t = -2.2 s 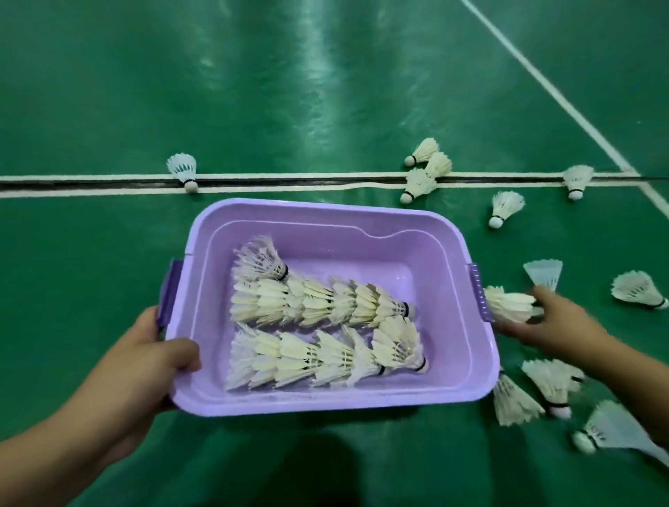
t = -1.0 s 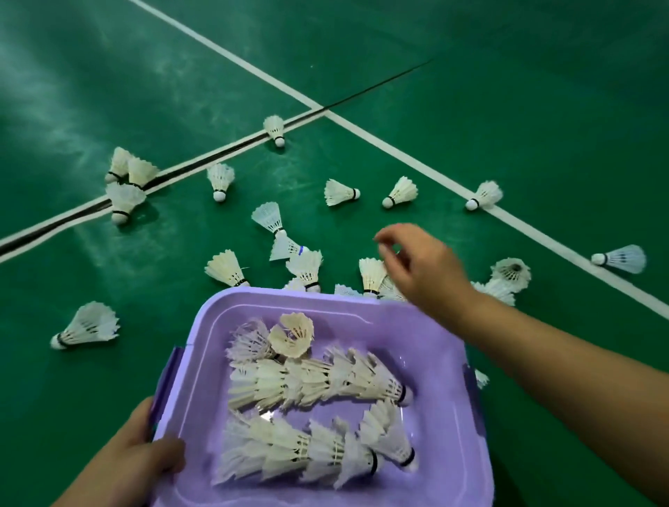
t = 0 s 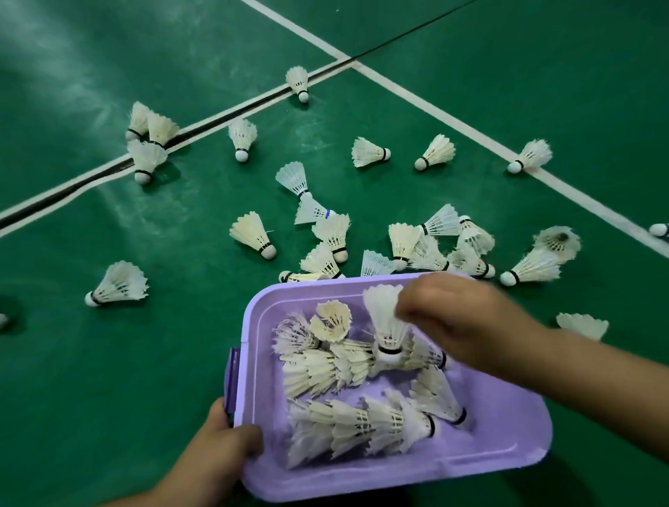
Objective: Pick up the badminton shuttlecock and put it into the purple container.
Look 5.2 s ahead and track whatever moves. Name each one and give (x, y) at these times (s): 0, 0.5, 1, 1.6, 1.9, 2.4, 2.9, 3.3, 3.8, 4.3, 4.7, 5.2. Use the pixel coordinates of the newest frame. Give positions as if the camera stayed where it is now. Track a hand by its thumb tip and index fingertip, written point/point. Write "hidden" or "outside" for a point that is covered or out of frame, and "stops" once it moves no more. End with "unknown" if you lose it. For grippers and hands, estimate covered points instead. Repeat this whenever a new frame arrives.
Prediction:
purple plastic container: (389, 385) (379, 393) (362, 407) (354, 397) (384, 394) (404, 402) (422, 385) (492, 372) (498, 363) (499, 356) (485, 396) (460, 402)
cream feather shuttlecock: (330, 321) (305, 331) (295, 338) (282, 335) (317, 335) (334, 343) (364, 327) (422, 307) hidden hidden hidden hidden
white feather shuttlecock: (388, 322) (348, 328) (339, 339) (325, 333) (359, 334) (377, 342) (403, 328) (462, 311) (453, 318) (445, 325) (438, 331) (412, 339)
bluish plastic shuttlecock: (376, 266) (380, 255) (384, 245) (364, 329) (397, 332) (414, 338) (435, 328) (496, 314) (495, 309) (494, 304) (475, 333) (451, 341)
white feather shuttlecock: hidden hidden (480, 344) (486, 335) (488, 332) (491, 327) (514, 343) (580, 336) (581, 323) (559, 320) (541, 357) (513, 368)
cream feather shuttlecock: (582, 326) (582, 326) (582, 326) (582, 326) (582, 326) (582, 326) (582, 326) (595, 325) (446, 285) (408, 302) (383, 319) (361, 325)
cream feather shuttlecock: (403, 244) (403, 244) (403, 244) (403, 244) (403, 244) (403, 244) (403, 244) (403, 244) (403, 244) (403, 244) (403, 244) (397, 214)
left hand: (265, 451)/(267, 402) (237, 468)/(249, 423) (229, 495)/(237, 493) outside outside outside outside (369, 455)/(388, 474) (388, 433)/(394, 438) (386, 437)/(389, 441) (343, 472)/(362, 488) (304, 469)/(319, 478)
right hand: (405, 311)/(398, 309) (349, 271)/(363, 274) (396, 246)/(404, 254) (388, 290)/(401, 298) (517, 368)/(488, 327) (490, 305)/(500, 308) (535, 243)/(550, 228) (588, 328)/(593, 318) (449, 304)/(442, 298) (404, 326)/(389, 304) (462, 269)/(454, 243) (426, 254)/(437, 246)

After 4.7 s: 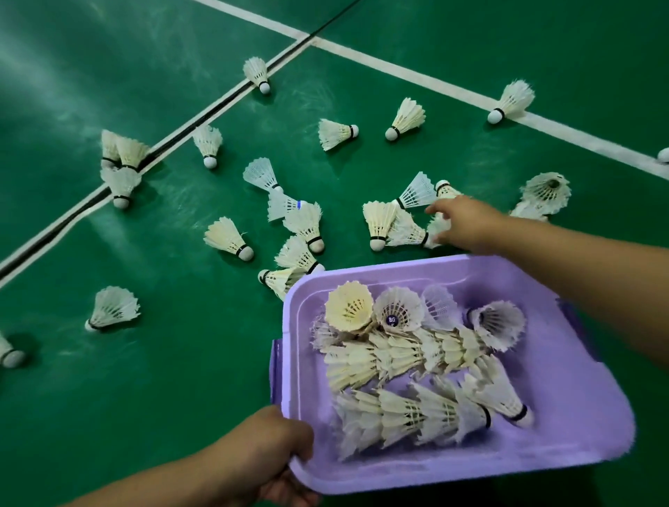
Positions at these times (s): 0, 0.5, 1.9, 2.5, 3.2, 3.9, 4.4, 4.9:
purple plastic container: (450, 371) (429, 379) (433, 380) (426, 367) (427, 359) (440, 362) (430, 362) (428, 356)
white feather shuttlecock: (398, 310) (376, 322) hidden hidden hidden hidden hidden hidden
bluish plastic shuttlecock: (439, 306) (417, 319) (434, 313) hidden hidden hidden hidden hidden
white feather shuttlecock: (497, 324) (471, 340) (489, 336) hidden hidden (492, 290) (490, 293) hidden
cream feather shuttlecock: (349, 305) (326, 316) (338, 314) (342, 307) (343, 305) (350, 306) (350, 301) (349, 299)
cream feather shuttlecock: (378, 224) (363, 193) (377, 153) stops
white feather shuttlecock: (407, 231) (402, 222) (394, 317) (400, 302) (391, 296) (401, 298) stops
white feather shuttlecock: (438, 229) hidden (472, 183) (442, 283) (425, 284) (445, 292) (446, 290) (439, 293)
white feather shuttlecock: (528, 211) (528, 211) (528, 211) (528, 211) (528, 211) (510, 233) (487, 268) (534, 282)
left hand: (309, 463)/(327, 477) (278, 463)/(292, 470) (293, 462)/(307, 467) (302, 464)/(318, 474) (313, 454)/(326, 466) (341, 471)/(347, 470) (323, 446)/(344, 449) (320, 443)/(332, 457)
right hand: (435, 239)/(427, 213) (392, 231)/(403, 221) (462, 205)/(492, 187) (435, 298)/(446, 300) (410, 321)/(423, 311) (520, 223)/(518, 219) (492, 249)/(476, 249) (442, 284)/(442, 277)

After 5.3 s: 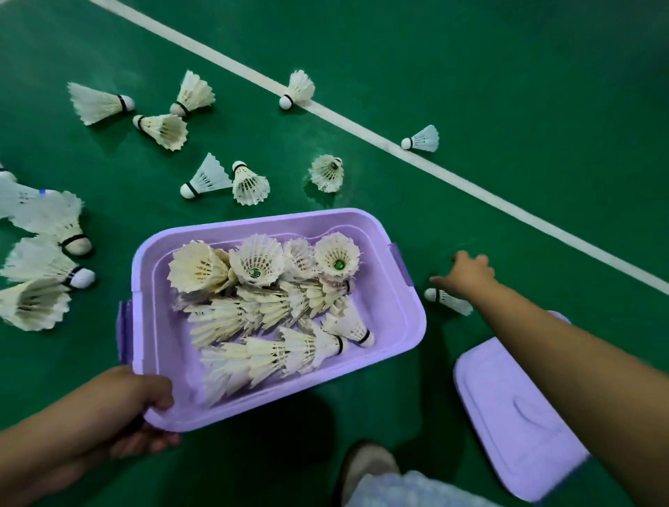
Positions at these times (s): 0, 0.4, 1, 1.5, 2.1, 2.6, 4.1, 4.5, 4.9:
purple plastic container: (274, 314) (294, 312) (295, 314) (486, 258) (562, 299) (538, 310) hidden hidden outside
cream feather shuttlecock: (198, 267) (220, 263) (224, 266) (442, 202) (504, 236) (489, 243) hidden hidden outside
white feather shuttlecock: (257, 260) (276, 259) (281, 261) (495, 219) (553, 250) (533, 261) hidden hidden outside
white feather shuttlecock: (299, 258) (318, 257) (323, 261) (452, 261) (595, 262) (569, 275) hidden hidden outside
white feather shuttlecock: (337, 256) (353, 257) hidden hidden hidden hidden hidden hidden hidden
white plastic shuttlecock: (450, 300) (448, 293) (362, 241) (576, 250) (640, 292) (606, 306) hidden hidden hidden
white plastic shuttlecock: hidden hidden hidden (654, 452) (654, 452) (645, 452) hidden hidden (125, 297)
white feather shuttlecock: (249, 184) (249, 184) (249, 184) (249, 184) (249, 184) (249, 184) (249, 184) (214, 195) (115, 225)
bluish plastic shuttlecock: (207, 177) (207, 177) (207, 177) (207, 177) (207, 177) (207, 177) (207, 177) (207, 177) (195, 157)
left hand: (161, 416)/(170, 421) (185, 404)/(191, 411) (199, 406)/(198, 421) (370, 311)/(379, 321) (452, 323)/(457, 323) (439, 329)/(445, 336) unknown
right hand: (430, 278)/(457, 261) (444, 287)/(458, 283) (361, 265)/(337, 238) (510, 256)/(514, 223) outside (652, 451)/(646, 448) unknown

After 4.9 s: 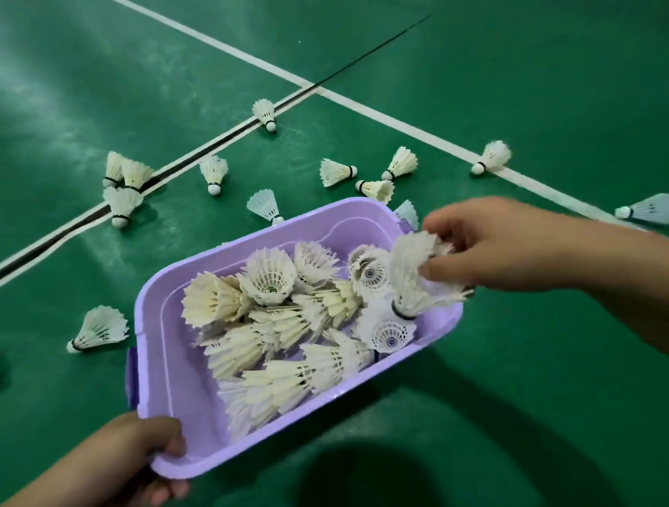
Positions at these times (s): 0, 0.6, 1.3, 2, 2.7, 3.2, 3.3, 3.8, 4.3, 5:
purple plastic container: (293, 335) (304, 357) (376, 306) (425, 276) (386, 311) hidden hidden hidden (117, 357) (82, 383)
cream feather shuttlecock: (213, 300) (228, 307) (319, 251) (367, 229) (309, 240) hidden hidden hidden outside outside
white feather shuttlecock: (268, 276) (289, 291) (369, 243) (410, 223) (370, 239) hidden hidden hidden (50, 337) (22, 362)
white feather shuttlecock: (315, 263) (338, 284) (408, 240) (452, 223) (416, 239) hidden hidden hidden (91, 316) (62, 338)
white feather shuttlecock: (421, 274) (388, 294) (451, 268) (506, 245) hidden hidden hidden hidden (153, 312) (121, 327)
worn white feather shuttlecock: (529, 238) (529, 238) (529, 238) (534, 241) (432, 288) hidden hidden hidden (132, 357) (100, 375)
bluish plastic shuttlecock: (406, 214) (396, 202) stops
white feather shuttlecock: (306, 285) (306, 285) (306, 285) (306, 285) (306, 285) (306, 285) (306, 285) (186, 343) outside (10, 502)
left hand: (192, 466)/outside (162, 482)/(156, 481) (275, 388)/(273, 405) (342, 359)/(357, 363) (255, 406)/(239, 409) unknown
right hand: (423, 274)/(434, 271) (377, 286)/(403, 300) (432, 215)/(430, 220) (545, 244)/(544, 252) (438, 269)/(462, 276) unknown

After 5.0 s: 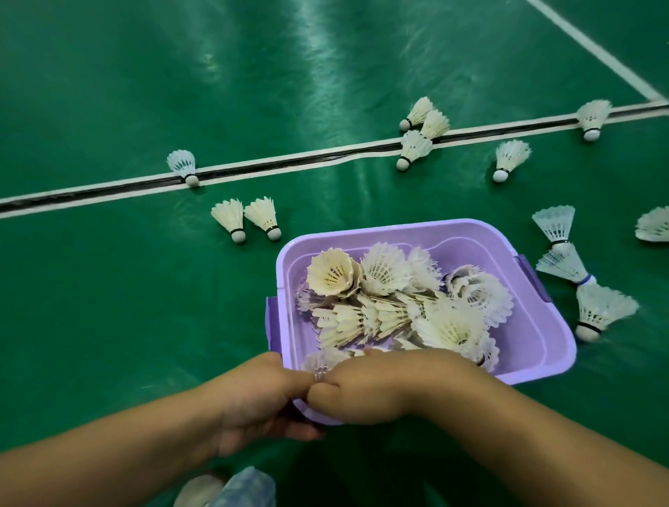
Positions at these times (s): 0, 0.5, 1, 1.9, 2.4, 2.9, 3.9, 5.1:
purple plastic container: (418, 317) (378, 309) (425, 321) (393, 327) (308, 300) (228, 226) (473, 320) (490, 338)
cream feather shuttlecock: (333, 273) (314, 258) (340, 267) (324, 265) (253, 245) (157, 207) (375, 245) (416, 265)
white feather shuttlecock: (385, 269) (368, 253) (395, 267) (380, 265) (308, 241) (211, 182) (435, 253) hidden
white feather shuttlecock: (422, 270) (409, 254) (436, 271) (423, 269) (357, 242) (257, 169) (476, 263) hidden
white feather shuttlecock: (482, 296) (465, 282) (498, 306) (482, 304) (416, 271) (315, 163) hidden hidden
worn white feather shuttlecock: (452, 327) (431, 315) (463, 340) (446, 339) (368, 302) (291, 204) hidden (537, 363)
white feather shuttlecock: (325, 363) (301, 344) (326, 356) hidden hidden hidden hidden hidden
cream feather shuttlecock: (574, 336) (574, 336) (575, 217) (302, 346) (212, 324) (143, 274) (353, 343) (380, 336)
cream feather shuttlecock: (498, 255) (498, 255) (498, 255) (498, 255) (498, 255) (433, 274) (339, 265) (377, 273)
white feather shuttlecock: (603, 310) (603, 310) (603, 310) (603, 310) (603, 310) (603, 310) hidden (523, 272)
left hand: (322, 399)/(338, 397) (284, 391)/(300, 394) (316, 401)/(334, 392) (292, 411)/(308, 403) (152, 366)/(161, 383) (140, 344)/(161, 350) (338, 388)/(372, 387) (351, 392)/(383, 406)
right hand: (307, 392)/(311, 404) (555, 270)/(543, 244) (561, 215)/(555, 215) (501, 209)/(517, 220) unknown

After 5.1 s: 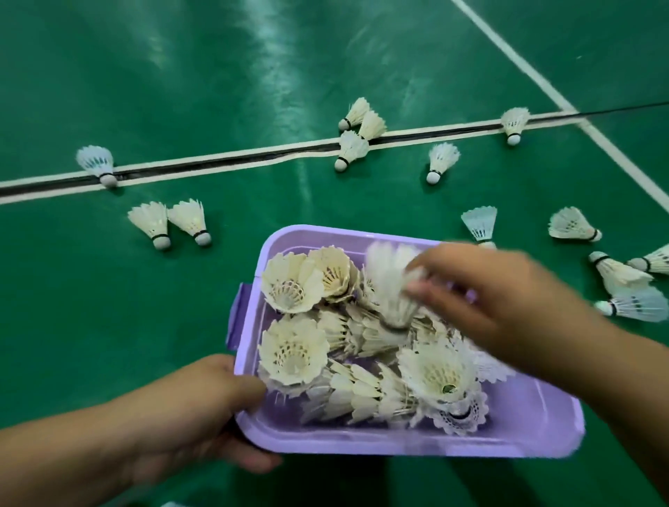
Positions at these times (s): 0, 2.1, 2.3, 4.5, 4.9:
purple plastic container: (402, 345) hidden (368, 197) (410, 297) (440, 286)
cream feather shuttlecock: (331, 272) hidden (302, 146) (359, 231) (377, 220)
white feather shuttlecock: hidden hidden (351, 147) (406, 242) hidden
white feather shuttlecock: hidden hidden (389, 148) (447, 249) hidden
white feather shuttlecock: hidden hidden (440, 174) (496, 285) hidden
worn white feather shuttlecock: (437, 371) hidden (407, 209) (454, 315) (482, 301)
cream feather shuttlecock: (293, 350) hidden (280, 210) (327, 285) (346, 275)
cream feather shuttlecock: (292, 282) hidden (257, 167) (308, 242) (327, 235)
white feather shuttlecock: (394, 287) hidden (344, 222) hidden hidden
bluish plastic shuttlecock: (481, 225) hidden (444, 127) (378, 301) (400, 298)
plastic shuttlecock with blue band: (490, 264) (490, 264) hidden (526, 196) (416, 222)

